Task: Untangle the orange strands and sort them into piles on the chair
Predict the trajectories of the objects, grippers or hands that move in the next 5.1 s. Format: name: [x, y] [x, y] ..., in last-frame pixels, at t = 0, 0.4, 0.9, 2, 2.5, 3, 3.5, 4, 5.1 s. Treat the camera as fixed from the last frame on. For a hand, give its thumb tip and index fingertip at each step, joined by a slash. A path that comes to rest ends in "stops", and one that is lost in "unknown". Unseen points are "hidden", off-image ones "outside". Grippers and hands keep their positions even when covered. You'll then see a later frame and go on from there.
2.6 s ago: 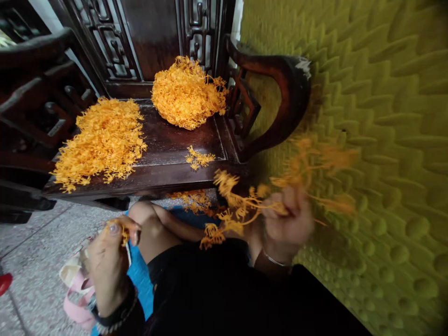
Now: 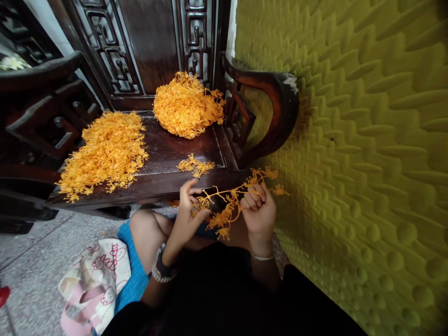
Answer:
orange branched plastic sprig: [239, 194] [250, 203] [238, 198] [222, 208] [217, 231] [221, 220] [220, 219] [214, 231] [222, 246]
small orange floret tufts: hidden hidden [155, 190] hidden [126, 187] [184, 164] [187, 164] hidden hidden
left hand: [205, 200]/[199, 179] [184, 236]/[183, 247] [151, 193]/[156, 198] [206, 194]/[202, 214] [119, 168]/[121, 192] [182, 160]/[176, 161] [182, 158]/[188, 159] [194, 192]/[187, 213] [131, 160]/[142, 183]
right hand: [263, 181]/[264, 200] [267, 183]/[267, 208] [252, 192]/[254, 214] [216, 219]/[226, 244] [231, 235]/[245, 260] [236, 219]/[245, 240] [233, 216]/[243, 239] [212, 227]/[233, 244] [231, 249]/[251, 271]

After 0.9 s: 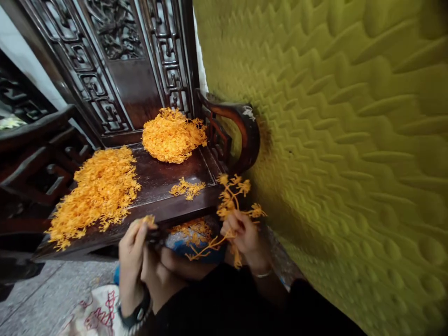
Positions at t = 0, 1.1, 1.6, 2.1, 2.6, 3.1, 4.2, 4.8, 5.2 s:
orange branched plastic sprig: [228, 217] [213, 229] [212, 254] [215, 241] [214, 240] [209, 255] [220, 269] [225, 254] [218, 258]
small orange floret tufts: [149, 222] hidden [119, 224] [175, 191] [178, 190] hidden hidden hidden hidden
small orange floret tufts: hidden hidden hidden hidden hidden hidden [137, 212] [184, 184] hidden
left hand: [145, 226]/[150, 230] [196, 218]/[197, 238] [112, 208]/[114, 231] [173, 187]/[168, 189] [173, 185]/[179, 184] [186, 218]/[182, 240] [123, 198]/[135, 218] [185, 183]/[185, 180] [187, 219]/[172, 244]
right hand: [239, 208]/[246, 229] [209, 241]/[223, 266] [225, 255]/[245, 279] [228, 238]/[242, 258] [225, 235]/[240, 258] [207, 251]/[230, 264] [227, 271]/[252, 290] [233, 243]/[254, 261] [212, 246]/[236, 261]

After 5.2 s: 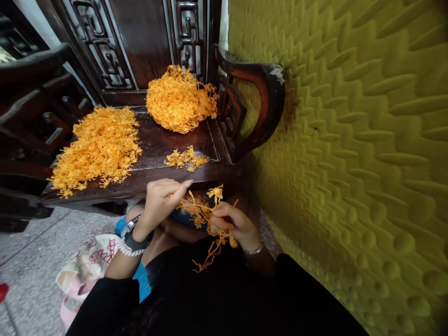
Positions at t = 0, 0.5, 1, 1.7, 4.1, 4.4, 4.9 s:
orange branched plastic sprig: [214, 224] [215, 242] [203, 235] [208, 214] [196, 259] [199, 239] [209, 242]
small orange floret tufts: hidden [72, 176] [131, 164] [170, 156] hidden hidden hidden
left hand: [187, 184]/[169, 205] [41, 151]/[86, 186] [210, 222]/[200, 210] [171, 140]/[167, 149] [195, 235]/[185, 237] [177, 233]/[165, 259] [192, 242]/[172, 266]
right hand: [209, 213]/[230, 230] [218, 245]/[239, 260] [196, 224]/[213, 235] [225, 196]/[234, 220] [208, 236]/[197, 205] [199, 236]/[200, 247] [216, 242]/[212, 251]

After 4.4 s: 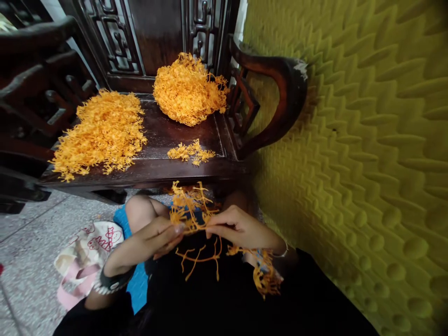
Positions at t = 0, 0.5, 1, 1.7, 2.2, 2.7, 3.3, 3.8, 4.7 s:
orange branched plastic sprig: [206, 231] [217, 235] [229, 208] [195, 198] [189, 217] [198, 205] [207, 209] [214, 222] [201, 225]
left hand: [186, 225]/[172, 249] [201, 235]/[179, 256] [158, 216]/[162, 220] [197, 198]/[199, 203] [196, 219]/[189, 231] [170, 228]/[178, 213] [198, 208]/[193, 204] unknown
right hand: [208, 229]/[207, 240] [225, 236]/[220, 244] [246, 194]/[234, 195] [221, 191]/[217, 182] [190, 218]/[190, 215] [214, 185]/[209, 194] [205, 190]/[206, 207] [241, 161]/[240, 183] [205, 184]/[212, 200]

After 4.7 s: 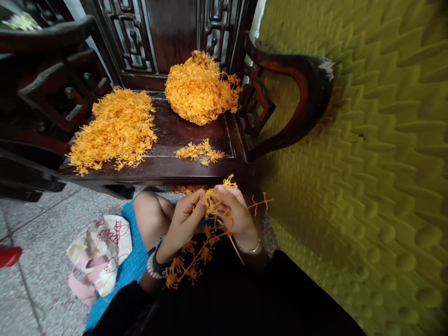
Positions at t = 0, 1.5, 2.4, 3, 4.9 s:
orange branched plastic sprig: [210, 229] [220, 228] [223, 224] [223, 224] [204, 243]
small orange floret tufts: hidden [203, 194] [206, 195] [180, 196] hidden
left hand: [208, 198]/[206, 212] [204, 190]/[210, 206] [212, 184]/[200, 203] [179, 172]/[179, 197] unknown
right hand: [216, 187]/[221, 203] [231, 177]/[236, 199] [208, 216]/[226, 220] [251, 204]/[243, 233] [245, 186]/[257, 215]

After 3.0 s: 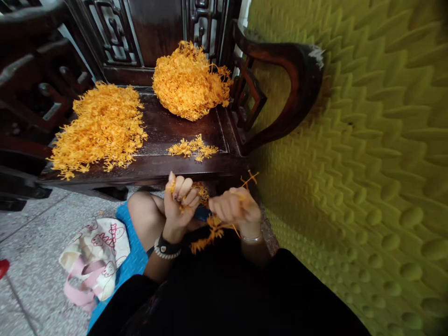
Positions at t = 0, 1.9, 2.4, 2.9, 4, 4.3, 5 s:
orange branched plastic sprig: [221, 219] [203, 239] [216, 204] [238, 221] [245, 217] [249, 239] [221, 218]
small orange floret tufts: [175, 194] hidden [161, 162] [176, 147] stops
right hand: [248, 197]/[241, 226] [241, 180]/[254, 208] [300, 188]/[306, 215] [321, 199]/[316, 220] [329, 197]/[323, 223] [309, 184]/[296, 207] [278, 271]/[241, 223]

